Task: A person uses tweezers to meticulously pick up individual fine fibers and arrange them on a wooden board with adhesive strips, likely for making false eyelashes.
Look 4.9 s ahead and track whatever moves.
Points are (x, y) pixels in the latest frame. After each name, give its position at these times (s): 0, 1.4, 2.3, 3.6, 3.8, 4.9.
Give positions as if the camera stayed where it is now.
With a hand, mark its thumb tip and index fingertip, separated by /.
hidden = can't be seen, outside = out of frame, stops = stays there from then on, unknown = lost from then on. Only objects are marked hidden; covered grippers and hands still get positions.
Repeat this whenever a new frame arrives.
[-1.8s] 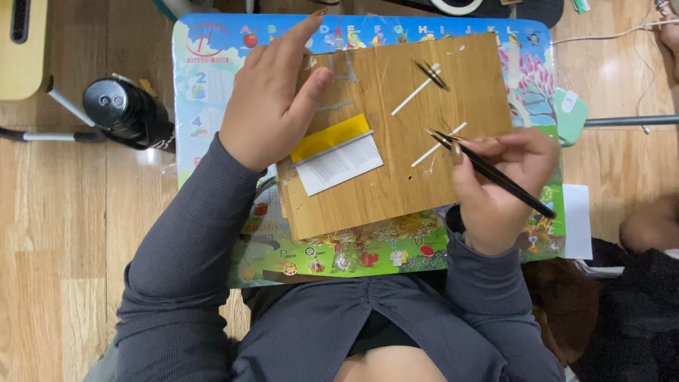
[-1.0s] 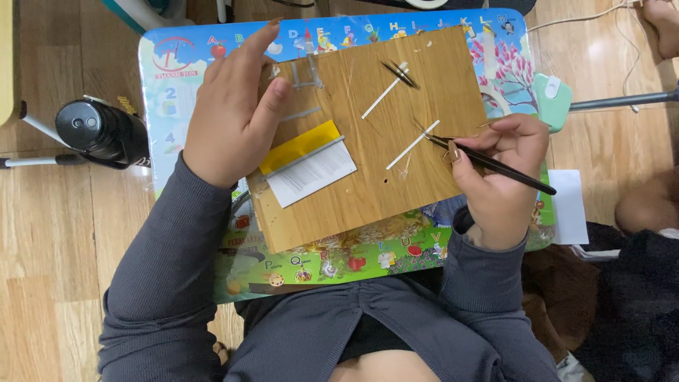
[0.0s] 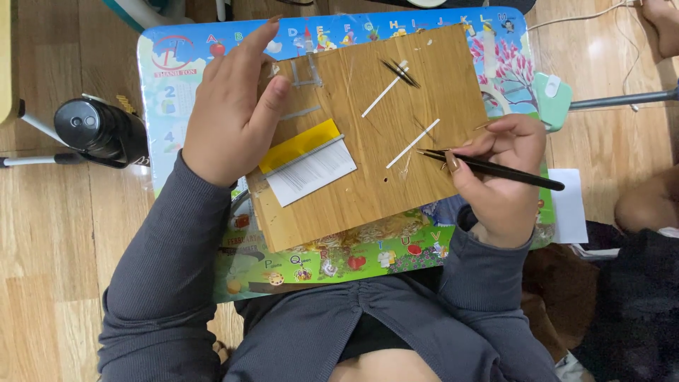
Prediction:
black tweezers: (492, 169) (489, 164) (488, 168) (450, 197) (452, 195) (446, 147)
right hand: (454, 154)/(494, 130) (453, 151)/(491, 131) (447, 153)/(488, 139) (411, 194)/(431, 172) (411, 192)/(435, 171) (416, 133)/(445, 119)

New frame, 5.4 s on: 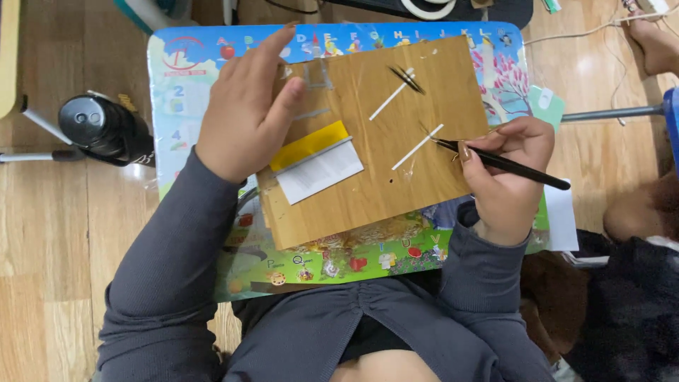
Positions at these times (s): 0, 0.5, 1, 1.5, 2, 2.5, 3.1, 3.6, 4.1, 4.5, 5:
black tweezers: (500, 162) (497, 163) (501, 163) (501, 169) (493, 176) (492, 168) (487, 171) (495, 170) (453, 204) (441, 201) (451, 198)
right hand: (469, 146)/(506, 133) (467, 149)/(500, 133) (467, 147)/(502, 136) (462, 155)/(501, 137) (453, 164)/(489, 145) (454, 154)/(492, 141) (448, 158)/(487, 142) (456, 156)/(494, 146) (407, 194)/(441, 181) (401, 194)/(424, 184) (417, 197)/(432, 180)

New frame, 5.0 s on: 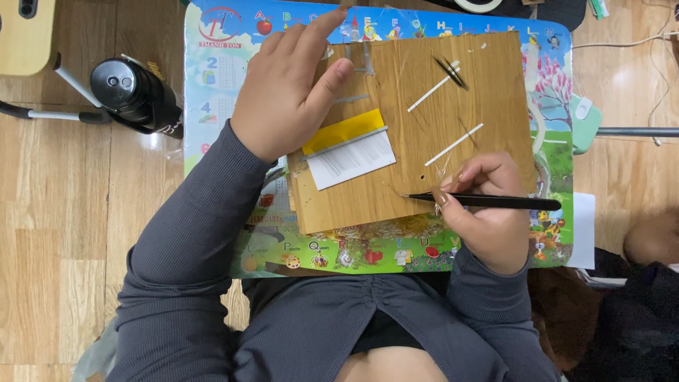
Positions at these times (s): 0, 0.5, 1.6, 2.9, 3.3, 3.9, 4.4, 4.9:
black tweezers: (483, 201) (492, 197) (525, 188) (532, 194) (535, 194) (534, 192) (555, 193) (528, 194)
left hand: (343, 64)/(340, 14) (342, 65)/(340, 14) (342, 61)/(344, 13) (342, 61)/(344, 16) (342, 61)/(344, 15) (433, 210)/(446, 143) stops
right hand: (446, 196)/(465, 180) (450, 189)/(482, 180) (485, 172)/(520, 163) (489, 178)/(528, 169) (491, 180)/(527, 167) (492, 180)/(524, 166) (506, 180)/(549, 166) (481, 180)/(518, 166)

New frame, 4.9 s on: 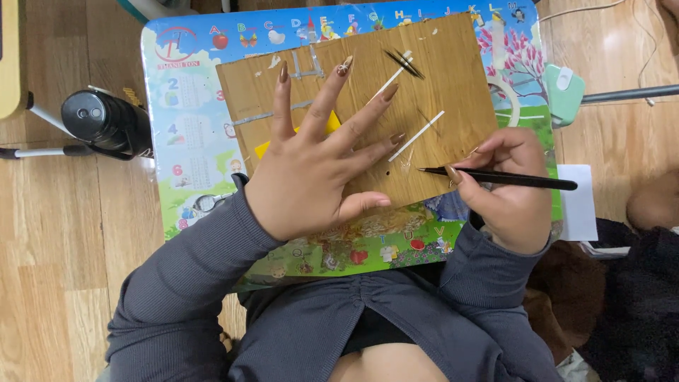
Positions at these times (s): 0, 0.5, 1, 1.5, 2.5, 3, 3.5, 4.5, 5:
black tweezers: (498, 177) (519, 176) (498, 175) (500, 175) (527, 172) (511, 168) (493, 165) stops
left hand: (395, 208)/(406, 134) (396, 208)/(402, 137) (395, 209)/(402, 137) (395, 208)/(402, 137) (395, 210)/(402, 137) (398, 212)/(401, 135) (303, 99)/(307, 40) (259, 45)/(283, 48) (260, 47)/(284, 50)
right hand: (451, 169)/(485, 150) (469, 171)/(508, 152) (453, 169)/(486, 150) (455, 169)/(489, 147) (486, 168)/(528, 151) (468, 157)/(513, 142) (453, 156)/(486, 141) (450, 160)/(488, 143) (448, 164)/(486, 144)

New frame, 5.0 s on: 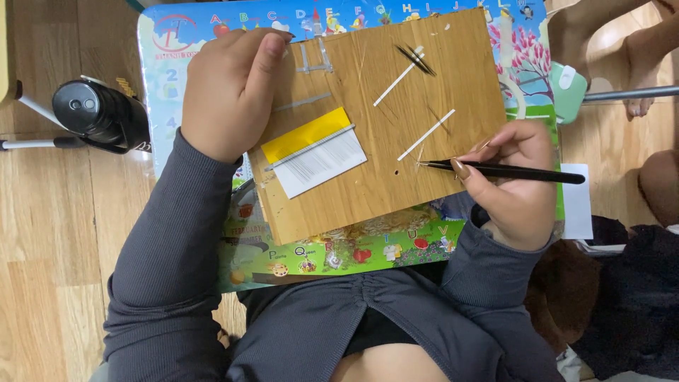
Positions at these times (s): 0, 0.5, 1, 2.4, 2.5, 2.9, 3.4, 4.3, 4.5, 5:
black tweezers: (502, 171) (507, 171) (468, 198) (455, 188) (458, 189) (459, 189) (455, 188) (465, 189) (467, 190) (488, 120)
left hand: (270, 41)/(291, 44) (273, 41)/(291, 48) (275, 44)/(276, 75) (277, 44)/(273, 77) (277, 44)/(273, 77) (276, 44)/(273, 77) (277, 44)/(277, 75) (278, 45)/(283, 68) (278, 45)/(284, 67) (280, 41)/(288, 62)
right hand: (457, 164)/(496, 145) (460, 163)/(501, 148) (423, 191)/(459, 176) (414, 186)/(443, 168) (414, 185)/(448, 169) (417, 188)/(444, 169) (413, 186)/(441, 169) (421, 188)/(450, 171) (427, 189)/(450, 173) (452, 104)/(480, 92)

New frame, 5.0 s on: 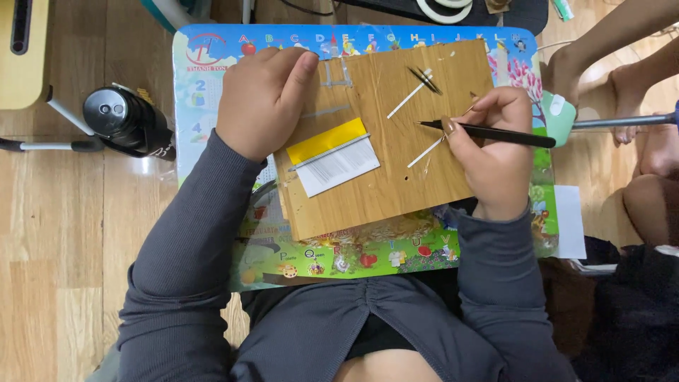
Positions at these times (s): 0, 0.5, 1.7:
black tweezers: (487, 133) (484, 133) (488, 157)
right hand: (454, 119)/(480, 108) (451, 122)/(477, 109) (459, 145)/(482, 131)

